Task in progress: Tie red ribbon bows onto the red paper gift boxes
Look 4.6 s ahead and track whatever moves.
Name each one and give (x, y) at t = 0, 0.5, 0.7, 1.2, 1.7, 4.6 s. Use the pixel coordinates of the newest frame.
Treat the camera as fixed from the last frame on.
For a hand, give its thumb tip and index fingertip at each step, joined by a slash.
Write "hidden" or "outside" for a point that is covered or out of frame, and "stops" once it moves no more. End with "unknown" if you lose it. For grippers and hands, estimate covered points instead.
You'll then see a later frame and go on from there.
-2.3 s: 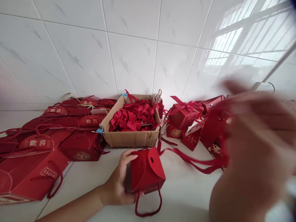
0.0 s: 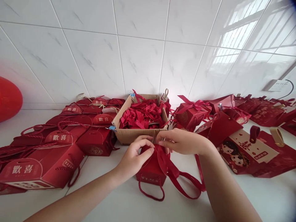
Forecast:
red satin ribbon: (165, 157) (163, 149) (171, 140) (192, 146) (167, 160) (139, 151)
left hand: (153, 147)/(154, 152) (140, 141)/(141, 140) (148, 157)/(144, 152) (144, 154)/(141, 154) (138, 149)/(140, 136) (100, 107)/(96, 118)
right hand: (160, 142)/(160, 147) (159, 140)/(161, 143) (179, 123)/(179, 130) (280, 102)/(263, 114) (149, 146)/(161, 152) (170, 146)/(172, 147)

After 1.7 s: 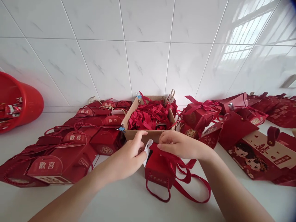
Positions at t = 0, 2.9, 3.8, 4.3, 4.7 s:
red satin ribbon: (176, 160) (148, 151) (158, 153) stops
left hand: (146, 149)/(148, 136) (112, 109)/(108, 119) (137, 140)/(121, 141) (141, 134)/(138, 138) (136, 123)/(136, 132)
right hand: (157, 147)/(170, 152) (179, 146)/(181, 148) (180, 150)/(197, 154) (191, 138)/(196, 144) (192, 123)/(201, 134)

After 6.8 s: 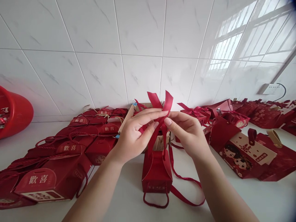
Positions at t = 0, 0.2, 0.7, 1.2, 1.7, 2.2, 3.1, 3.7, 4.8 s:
red satin ribbon: (160, 120) (162, 120) (164, 118) (164, 125) (160, 133) (161, 134) (160, 145) (158, 162) (158, 162)
left hand: (159, 124)/(169, 114) (160, 125)/(170, 114) (164, 121)/(164, 114) (163, 123)/(164, 123) (159, 124)/(162, 115) (157, 128)/(158, 124) (132, 140)/(133, 142) (133, 158)/(131, 157) unknown
right hand: (166, 120)/(161, 117) (165, 119)/(163, 119) (168, 118)/(168, 108) (170, 121)/(167, 118) (168, 128)/(162, 131) (175, 126)/(163, 130) (193, 143)/(193, 149) (202, 154)/(197, 140) (170, 155)/(174, 168)

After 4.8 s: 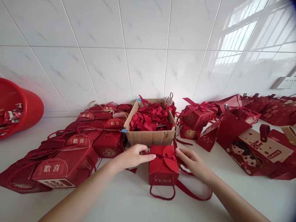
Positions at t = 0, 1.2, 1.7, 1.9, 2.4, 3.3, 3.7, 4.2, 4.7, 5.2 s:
small red gift box with cord handle: (163, 165) (163, 165) (163, 165) (163, 165) (163, 165) (175, 179) (173, 183) (173, 183) (170, 182) (170, 181)
red satin ribbon: (163, 156) (165, 156) (178, 151) (178, 149) (173, 156) (171, 158) (172, 157) (172, 157) (172, 164) (171, 163)
right hand: (175, 149)/(179, 162) (183, 148)/(192, 157) (184, 154)/(177, 148) (182, 153)/(180, 149) (179, 155)/(174, 157) (176, 162)/(175, 166) (170, 163)/(183, 172) (173, 157)/(178, 159) (172, 168)/(169, 164) (173, 165)/(172, 172)

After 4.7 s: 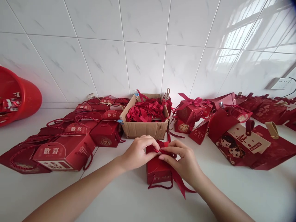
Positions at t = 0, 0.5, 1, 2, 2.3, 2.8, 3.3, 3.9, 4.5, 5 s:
red satin ribbon: (161, 151) (160, 151) (161, 151) (159, 152) (156, 153) (150, 158) (150, 158) (150, 159) (148, 160) (149, 162)
left hand: (158, 152)/(158, 153) (156, 148)/(158, 153) (158, 149)/(158, 146) (153, 152)/(158, 150) (152, 151)/(155, 151) (152, 149)/(155, 154) (152, 150)/(152, 151) (152, 154)/(152, 152) (157, 153)/(152, 157) (152, 152)/(144, 153)
right hand: (161, 155)/(159, 151) (163, 152)/(161, 158) (162, 149)/(157, 154) (168, 155)/(164, 144) (168, 152)/(154, 149) (166, 158)/(150, 160) (167, 159)/(149, 159) (167, 158)/(150, 159) (168, 159)/(151, 162) (168, 162)/(151, 164)

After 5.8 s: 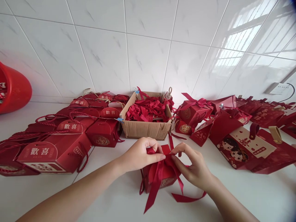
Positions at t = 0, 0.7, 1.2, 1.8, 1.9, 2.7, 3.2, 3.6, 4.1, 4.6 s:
small red gift box with cord handle: (160, 170) (160, 169) (160, 170) (159, 168) (159, 168) (160, 167) (160, 166) (161, 167) (161, 167) (187, 161)
red satin ribbon: (163, 158) (164, 159) (165, 156) (164, 159) (164, 159) (165, 158) (165, 157) (163, 157) (162, 157) (190, 152)
left hand: (167, 156)/(149, 152) (161, 164)/(152, 157) (166, 150)/(152, 154) (167, 157)/(159, 158) (167, 158)/(158, 157) (167, 156)/(153, 156) (166, 157)/(159, 157) (164, 147)/(157, 153) (152, 138)/(154, 147) (150, 138)/(154, 148)
right hand: (176, 157)/(173, 156) (177, 154)/(175, 153) (173, 157)/(168, 156) (176, 152)/(177, 156) (177, 151)/(177, 155) (179, 150)/(183, 152) (181, 152)/(189, 157) (182, 147)/(179, 144) (178, 190)/(169, 140) (195, 171)/(191, 142)

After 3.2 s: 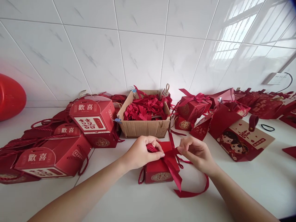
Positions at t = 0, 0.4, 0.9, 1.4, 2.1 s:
small red gift box with cord handle: (160, 164) (161, 165) (161, 165) (187, 157) (196, 136)
red satin ribbon: (165, 155) (163, 154) (162, 155) (190, 148) (201, 130)
left hand: (166, 155)/(159, 155) (163, 145)/(156, 151) (151, 136)/(153, 146) (150, 136)/(153, 146) (150, 139)/(152, 149)
right hand: (181, 149)/(188, 153) (181, 144)/(178, 140) (179, 186)/(168, 137) (196, 166)/(191, 138) (197, 136)/(209, 126)

